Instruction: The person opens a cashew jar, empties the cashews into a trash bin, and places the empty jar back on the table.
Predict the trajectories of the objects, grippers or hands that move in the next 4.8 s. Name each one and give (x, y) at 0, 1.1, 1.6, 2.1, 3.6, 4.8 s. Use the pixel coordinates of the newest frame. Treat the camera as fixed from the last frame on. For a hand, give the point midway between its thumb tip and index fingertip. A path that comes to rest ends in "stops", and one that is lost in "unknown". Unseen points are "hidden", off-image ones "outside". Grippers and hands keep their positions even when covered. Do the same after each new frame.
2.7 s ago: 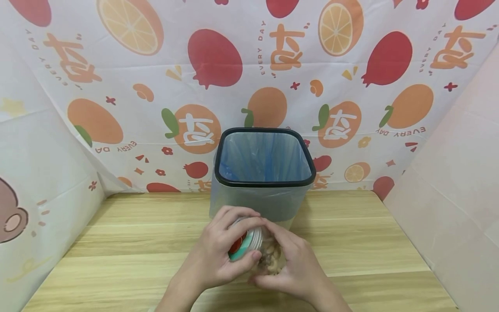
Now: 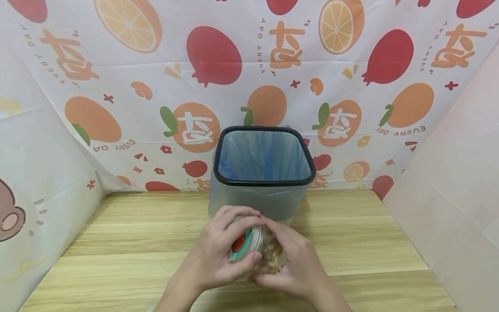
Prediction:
round jar lid with white liner: (245, 243) (243, 246) (242, 244) (243, 243) (233, 242) (204, 212)
left hand: (250, 238) (251, 248) (249, 239) (251, 249) (243, 237) (198, 207)

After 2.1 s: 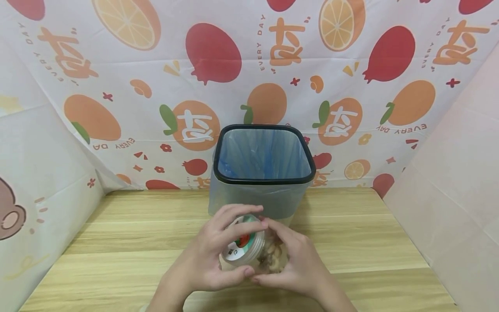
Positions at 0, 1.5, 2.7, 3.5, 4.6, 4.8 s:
round jar lid with white liner: (242, 242) (232, 241) (203, 211) (206, 207) (201, 222) (200, 222)
left hand: (250, 248) (243, 236) (197, 206) (194, 217) (201, 218) (201, 219)

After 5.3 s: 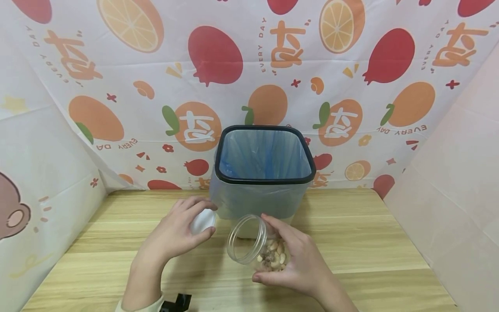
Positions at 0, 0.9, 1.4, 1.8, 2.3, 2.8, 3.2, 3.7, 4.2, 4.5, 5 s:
round jar lid with white liner: (201, 223) (197, 224) (193, 230) (189, 234) (186, 237) (185, 239) (180, 239) stops
left hand: (200, 221) (195, 224) (190, 229) (187, 235) (184, 239) (183, 243) (187, 226) (185, 197) (205, 194) (229, 189) (233, 185)

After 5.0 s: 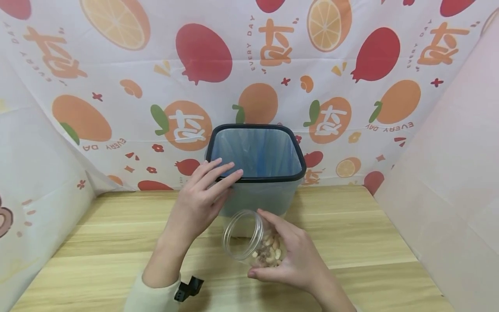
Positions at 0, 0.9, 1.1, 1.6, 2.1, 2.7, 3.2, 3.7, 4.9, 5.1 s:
clear plastic jar: (255, 241) (264, 232) (273, 223) (297, 198) (306, 173) (308, 158) (307, 145) (302, 140) (294, 141) (294, 141)
cashews: (267, 250) (275, 243) (284, 236) (308, 210) (320, 183) (320, 165) (319, 153) (314, 150) (298, 151) (296, 151)
right hand: (239, 243) (249, 234) (259, 226) (283, 202) (293, 177) (293, 160) (293, 147) (286, 142) (278, 143) (276, 143)

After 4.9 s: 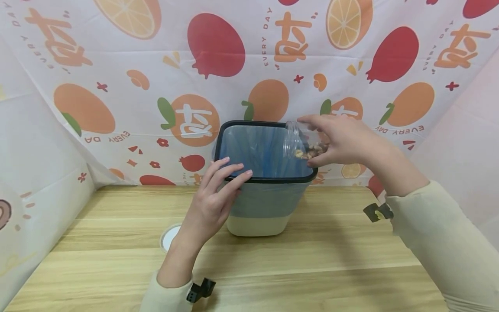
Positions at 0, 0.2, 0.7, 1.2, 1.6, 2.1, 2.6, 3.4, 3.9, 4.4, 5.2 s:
clear plastic jar: (308, 141) (307, 142) (305, 142) (302, 144) (299, 144) (298, 145) (295, 145) (291, 145) (290, 146) (290, 146) (293, 141)
cashews: (311, 152) (310, 152) (308, 152) (304, 154) (301, 153) (299, 155) (298, 155) (295, 155) (295, 155) (296, 155) (285, 156)
right hand: (290, 143) (289, 143) (287, 143) (285, 144) (284, 146) (283, 146) (282, 146) (278, 148) (277, 148) (278, 148) (284, 139)

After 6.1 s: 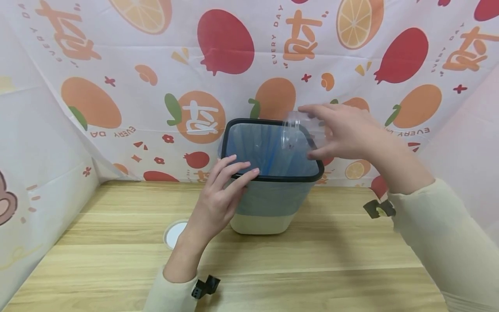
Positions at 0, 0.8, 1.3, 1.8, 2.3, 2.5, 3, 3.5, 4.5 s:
clear plastic jar: (305, 133) (333, 130) (348, 146) (359, 164) (357, 181) (350, 188) (342, 201) (338, 211) (326, 224)
right hand: (290, 134) (317, 131) (334, 140) (347, 153) (348, 171) (340, 178) (332, 191) (328, 201) (315, 214)

